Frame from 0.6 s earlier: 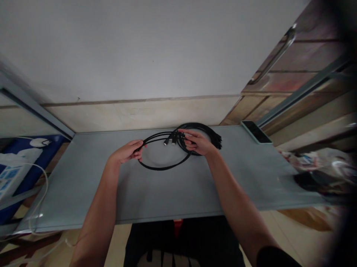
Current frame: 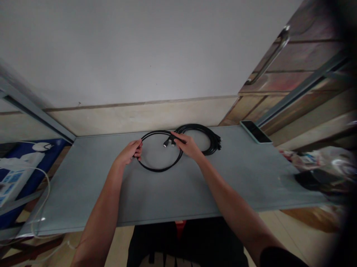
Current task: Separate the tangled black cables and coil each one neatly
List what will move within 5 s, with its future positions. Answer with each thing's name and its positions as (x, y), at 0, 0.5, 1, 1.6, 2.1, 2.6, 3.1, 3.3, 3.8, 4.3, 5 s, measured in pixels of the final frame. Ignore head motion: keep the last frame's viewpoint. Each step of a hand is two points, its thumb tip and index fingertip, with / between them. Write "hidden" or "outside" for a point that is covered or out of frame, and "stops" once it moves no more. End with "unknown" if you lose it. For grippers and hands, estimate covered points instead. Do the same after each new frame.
black HDMI cable: (160, 151) (159, 149) (148, 151) (134, 146) (132, 148) (132, 146) (132, 146) (132, 146) stops
left hand: (144, 140)/(142, 147) (145, 141)/(141, 147) (134, 138)/(135, 138) (121, 141)/(118, 139) (117, 141)/(114, 140) (117, 140)/(116, 139) (115, 139)/(113, 140) (112, 139)/(112, 141) (117, 141)/(116, 139) (106, 139)/(106, 138) (159, 148)/(161, 149)
right hand: (175, 139)/(171, 132) (178, 136)/(174, 131) (165, 149)/(161, 138) (154, 163)/(149, 152) (146, 148)/(144, 144) (148, 134)/(149, 132) (144, 161)/(146, 146) (141, 163)/(143, 153) (137, 161)/(136, 160) (149, 151)/(146, 151) (209, 126)/(207, 126)

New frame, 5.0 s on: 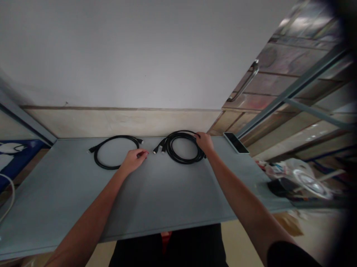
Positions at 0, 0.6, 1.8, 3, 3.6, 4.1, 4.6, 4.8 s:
black HDMI cable: (185, 146) (175, 152) (157, 171) (163, 172) (163, 173) (155, 177) (160, 170) (165, 170)
left hand: (148, 154)/(150, 155) (141, 146)/(149, 144) (144, 149)/(144, 153) (127, 169)/(132, 168) (148, 158)/(152, 154) (145, 150)/(146, 149) (125, 146)/(125, 144) (123, 145)/(124, 143)
right hand: (196, 135)/(195, 135) (188, 129)/(185, 132) (165, 151)/(162, 148) (177, 149)/(174, 147) (175, 150)/(173, 148) (168, 152)/(163, 150) (183, 143)/(181, 142) (184, 142)/(182, 140)

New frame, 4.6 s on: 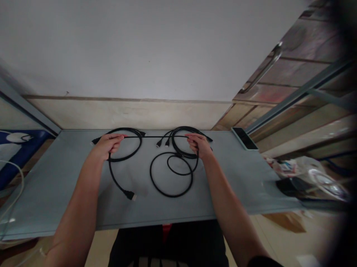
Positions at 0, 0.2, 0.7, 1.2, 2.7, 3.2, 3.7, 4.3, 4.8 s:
black HDMI cable: (163, 165) (168, 164) (164, 174) (158, 175) (153, 164) (154, 167) (158, 179) (157, 174) (158, 174)
left hand: (127, 139)/(127, 137) (125, 138)/(126, 136) (141, 138)/(144, 135) (147, 141)/(150, 139) (127, 132)/(127, 125) (132, 136)/(136, 137) (150, 147)/(153, 146) (131, 138)/(131, 137) (132, 139)/(133, 138)
right hand: (188, 138)/(185, 136) (189, 136)/(187, 135) (172, 143)/(171, 142) (166, 147)/(162, 140) (169, 148)/(166, 145) (179, 137)/(176, 135) (165, 151)/(158, 146) (182, 142)/(176, 139) (178, 143)/(174, 139)

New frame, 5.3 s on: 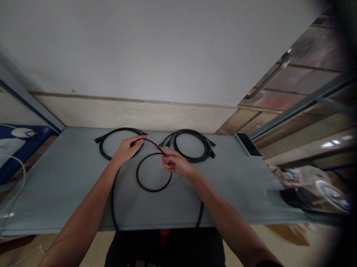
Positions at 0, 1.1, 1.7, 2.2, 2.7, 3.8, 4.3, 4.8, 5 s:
black HDMI cable: (156, 185) (159, 177) (160, 183) (161, 190) (159, 185) (159, 184) (159, 187) (158, 190) (157, 187)
left hand: (143, 140)/(145, 136) (126, 133)/(127, 135) (137, 140)/(139, 134) (150, 152)/(153, 149) (126, 135)/(127, 132) (132, 138)/(132, 132) (136, 140)/(134, 131) (143, 144)/(143, 141) (130, 135)/(130, 134)
right hand: (165, 158)/(157, 147) (197, 143)/(191, 137) (187, 149)/(181, 146) (178, 154)/(171, 151) (186, 146)/(181, 142) (190, 146)/(185, 142) (182, 156)/(175, 154) (183, 155)/(176, 152) (186, 151)/(179, 147)

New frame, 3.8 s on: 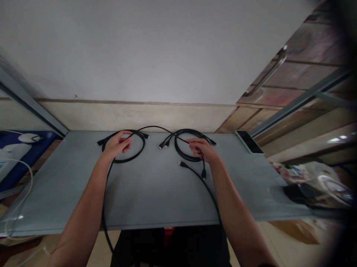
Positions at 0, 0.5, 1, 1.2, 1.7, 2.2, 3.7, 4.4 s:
black HDMI cable: (161, 184) (161, 186) (160, 190) (159, 186) (156, 190) (157, 188) (151, 189) (156, 176)
left hand: (133, 139)/(133, 134) (137, 141)/(135, 132) (144, 145)/(144, 142) (131, 137)/(131, 135) (134, 139)/(133, 134) (145, 148)/(147, 145) (137, 136)/(137, 133) (135, 120)/(136, 117)
right hand: (190, 145)/(185, 142) (183, 156)/(176, 153) (183, 155)/(176, 152) (186, 150)/(179, 146) (182, 157)/(179, 157) (182, 147)/(180, 146) unknown

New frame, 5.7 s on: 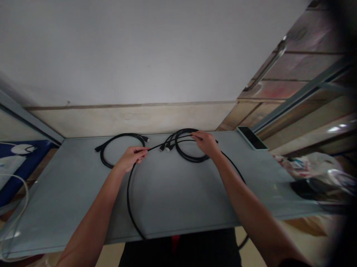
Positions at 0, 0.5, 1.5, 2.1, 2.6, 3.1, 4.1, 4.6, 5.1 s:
black HDMI cable: (183, 190) (175, 184) (182, 178) (187, 172) (185, 180) (183, 175) (177, 175) (179, 173) (172, 176)
left hand: (148, 152)/(149, 149) (135, 145)/(137, 141) (146, 148)/(148, 143) (149, 145)/(148, 152) (154, 150)/(154, 156) (151, 148)/(153, 147) (158, 158)/(160, 159) (156, 152)/(156, 155) (150, 151)/(151, 151)
right hand: (193, 136)/(189, 135) (200, 138)/(198, 139) (182, 146)/(184, 151) (183, 146)/(181, 149) (177, 154)/(175, 157) (174, 141)/(173, 146) (164, 160)/(159, 151) (170, 149)/(167, 146) (168, 152)/(166, 149)

